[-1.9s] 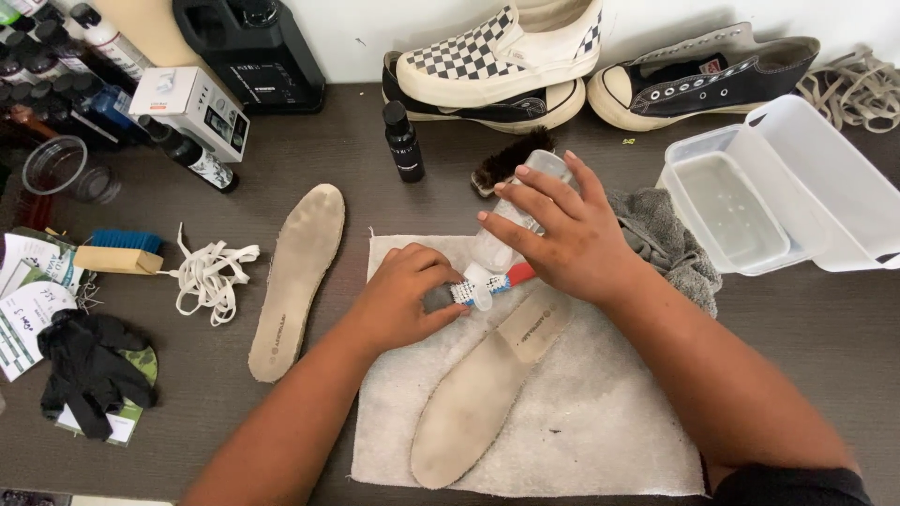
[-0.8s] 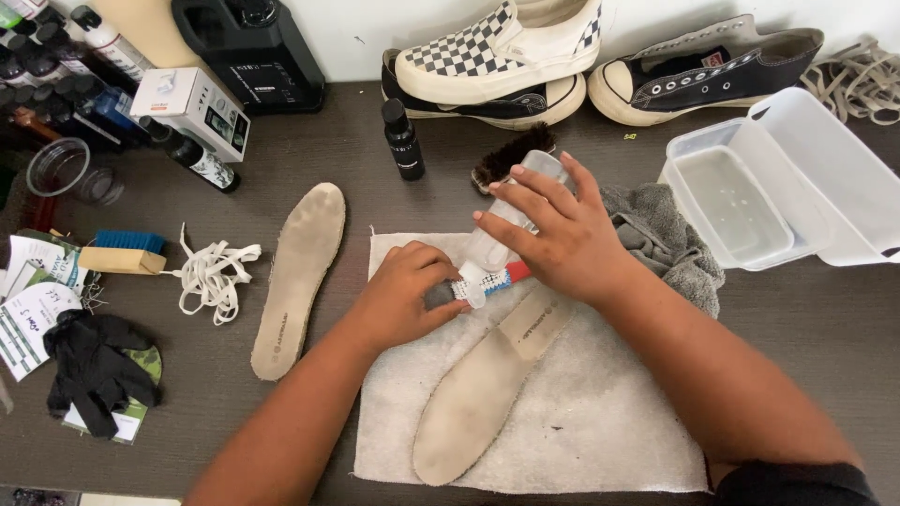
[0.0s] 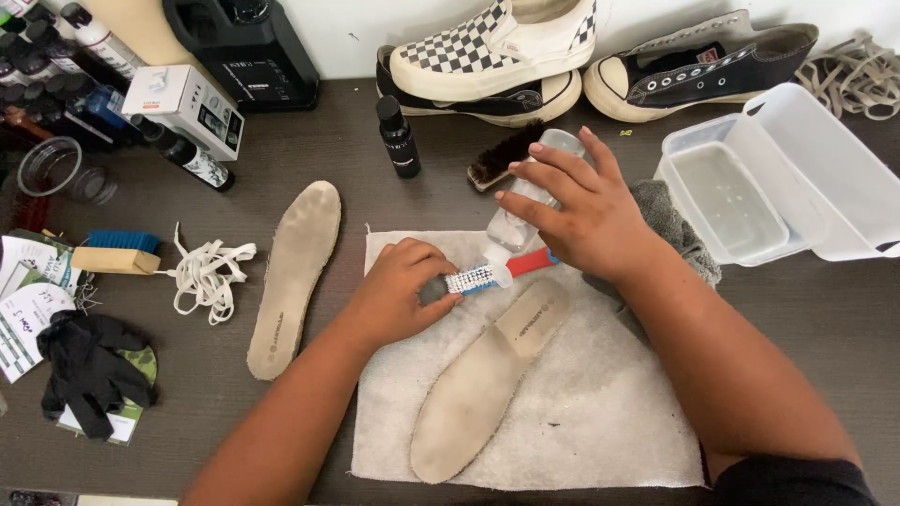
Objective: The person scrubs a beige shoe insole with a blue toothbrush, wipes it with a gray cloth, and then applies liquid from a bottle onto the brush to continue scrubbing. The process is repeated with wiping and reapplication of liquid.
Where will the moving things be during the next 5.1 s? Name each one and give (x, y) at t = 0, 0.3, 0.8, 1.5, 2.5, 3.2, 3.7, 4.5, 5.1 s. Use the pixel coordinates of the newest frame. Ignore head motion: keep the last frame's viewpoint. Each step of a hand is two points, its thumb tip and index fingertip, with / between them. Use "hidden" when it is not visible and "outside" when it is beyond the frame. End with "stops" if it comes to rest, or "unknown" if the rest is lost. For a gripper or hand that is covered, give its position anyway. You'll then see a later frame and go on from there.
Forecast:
clear flip-top plastic bottle: (530, 194) (529, 195) (539, 186) (555, 164) stops
blue brush with red handle: (501, 271) (500, 272) (503, 271) (503, 265) (679, 232) (750, 204) stops
beige shoe insole: (484, 377) (484, 377) (484, 377) (484, 377) (484, 377) (484, 377) (484, 377) (490, 340) (484, 346)
left hand: (457, 297)/(455, 275) (457, 297)/(456, 275) (457, 297)/(456, 274) (454, 286)/(454, 268) (472, 308)/(478, 269) (472, 303)/(481, 270) (476, 303)/(478, 285) (479, 306)/(485, 311) (479, 323)/(490, 312)
right hand: (535, 200)/(502, 196) (535, 203)/(502, 197) (532, 205)/(534, 159) (546, 201)/(582, 171) (695, 255)/(688, 240) (755, 227)/(763, 210) (756, 223)/(759, 211) (753, 219)/(754, 206) (755, 214)/(758, 205)

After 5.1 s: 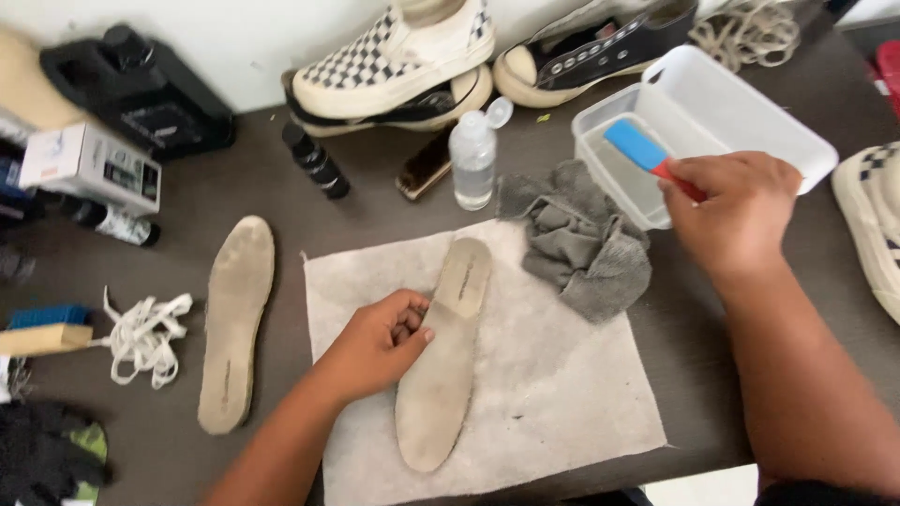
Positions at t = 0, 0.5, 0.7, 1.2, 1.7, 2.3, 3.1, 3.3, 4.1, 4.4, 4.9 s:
blue brush with red handle: (660, 166) (675, 149) (682, 148) (701, 148) stops
right hand: (670, 178)/(671, 168) (674, 160)/(681, 160) (682, 163)/(694, 158) (697, 168)/(718, 156) stops

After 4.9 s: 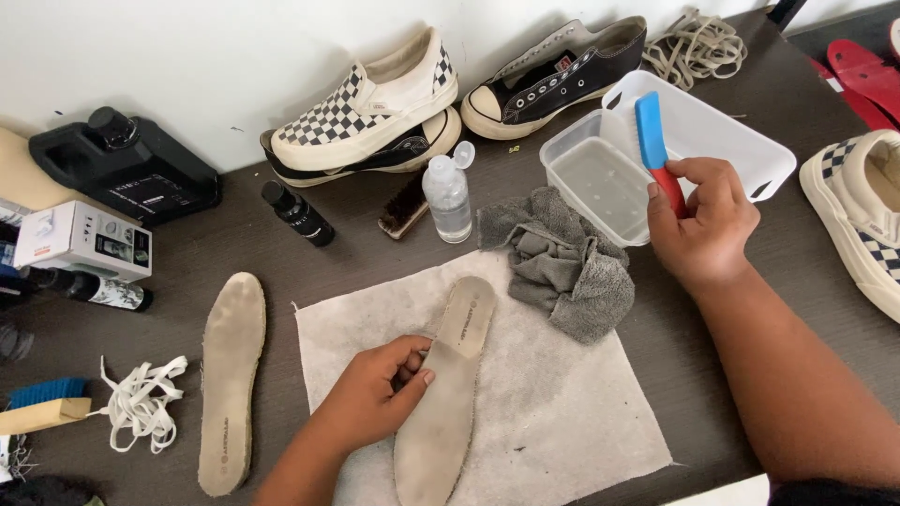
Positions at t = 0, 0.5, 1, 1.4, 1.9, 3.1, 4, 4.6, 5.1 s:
blue brush with red handle: (658, 167) (657, 167) (650, 167) (656, 168) (651, 169) (646, 170) (659, 185) (465, 352) (456, 409)
left hand: (427, 378)/(433, 353) (428, 377)/(434, 350) (427, 378)/(432, 352) (427, 377)/(434, 350) (427, 378)/(434, 353) (427, 377)/(435, 353) (426, 374)/(436, 347) (410, 398)/(405, 379) (408, 398)/(403, 381)
right hand: (659, 186)/(676, 173) (659, 187)/(677, 173) (651, 183)/(661, 157) (656, 186)/(694, 143) (652, 186)/(670, 166) (653, 183)/(656, 163) (664, 200)/(671, 156) (448, 337)/(466, 331) (433, 395)/(438, 385)

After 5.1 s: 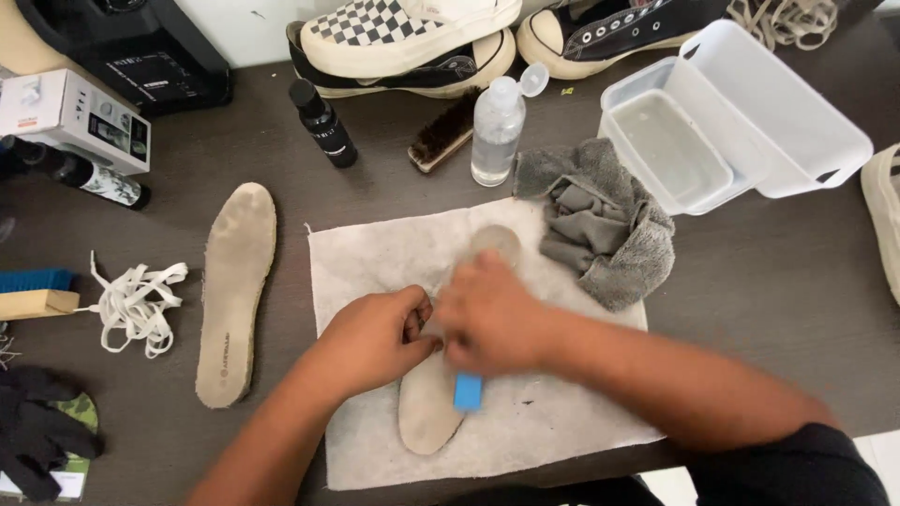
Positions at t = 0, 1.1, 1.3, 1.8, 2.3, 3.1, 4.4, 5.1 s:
blue brush with red handle: (474, 358) (477, 351) (506, 263) (491, 322) (484, 362) (485, 304) (507, 264) (514, 265)
left hand: (430, 341)/(424, 324) (431, 340)/(424, 321) (431, 343)/(427, 325) (430, 342)/(425, 325) (430, 341)/(426, 322) (433, 340)/(447, 281) stops
right hand: (451, 342)/(459, 333) (451, 335)/(465, 327) (499, 241)/(515, 239) (467, 304)/(488, 298) (453, 349)/(467, 341) (461, 290)/(480, 292) (496, 240)/(512, 239) (503, 241)/(516, 241)

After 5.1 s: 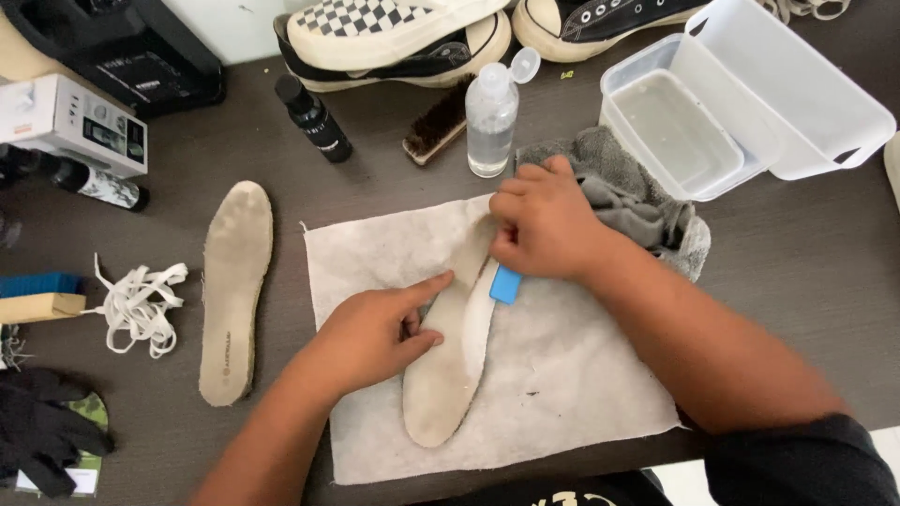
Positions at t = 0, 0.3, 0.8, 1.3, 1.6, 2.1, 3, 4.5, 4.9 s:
blue brush with red handle: (515, 256) (500, 277) (494, 247) (458, 317) (471, 280) (475, 288) (501, 253) (485, 297) (478, 322)
right hand: (503, 231)/(516, 231) (484, 254)/(499, 258) (491, 220)/(504, 225) (440, 293)/(445, 292) (460, 254)/(471, 261) (452, 272)/(472, 268) (496, 223)/(510, 229) (466, 279)/(482, 280) (460, 297)/(472, 297)

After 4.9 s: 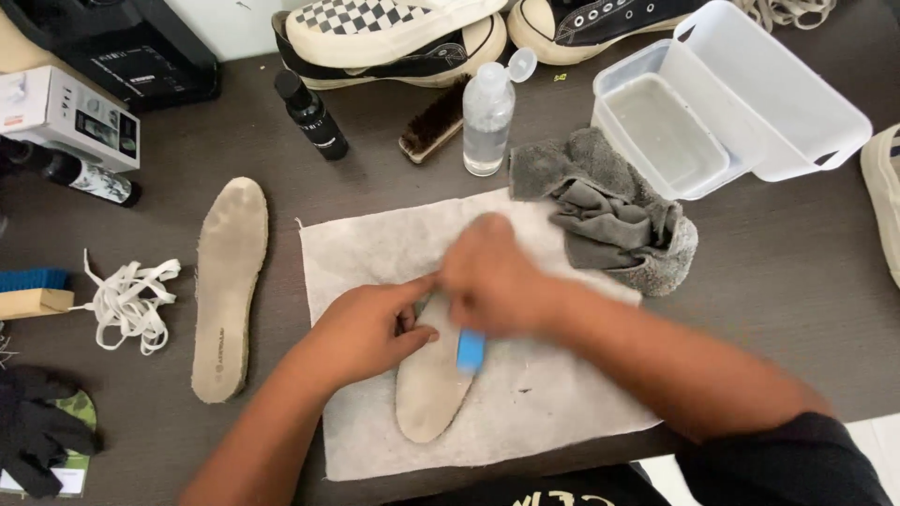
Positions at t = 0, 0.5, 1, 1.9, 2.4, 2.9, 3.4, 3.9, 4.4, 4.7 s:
blue brush with red handle: (475, 320) (488, 285) (497, 255) (482, 321) (501, 249) (473, 317) (477, 290) (486, 253) (450, 308) (456, 294)
left hand: (425, 333)/(441, 275) (429, 336)/(443, 276) (429, 338)/(442, 278) (427, 337)/(440, 277) (424, 342)/(439, 277) (424, 345)/(439, 283) (425, 345)/(439, 277) (420, 342)/(437, 277) (418, 339)/(426, 302) (421, 346)/(419, 307)
right hand: (457, 297)/(470, 296) (476, 267)/(488, 269) (488, 230)/(501, 233) (460, 302)/(476, 299) (489, 223)/(508, 227) (449, 293)/(467, 299) (461, 272)/(475, 274) (472, 225)/(487, 227) (430, 284)/(443, 285) (442, 272)/(454, 275)

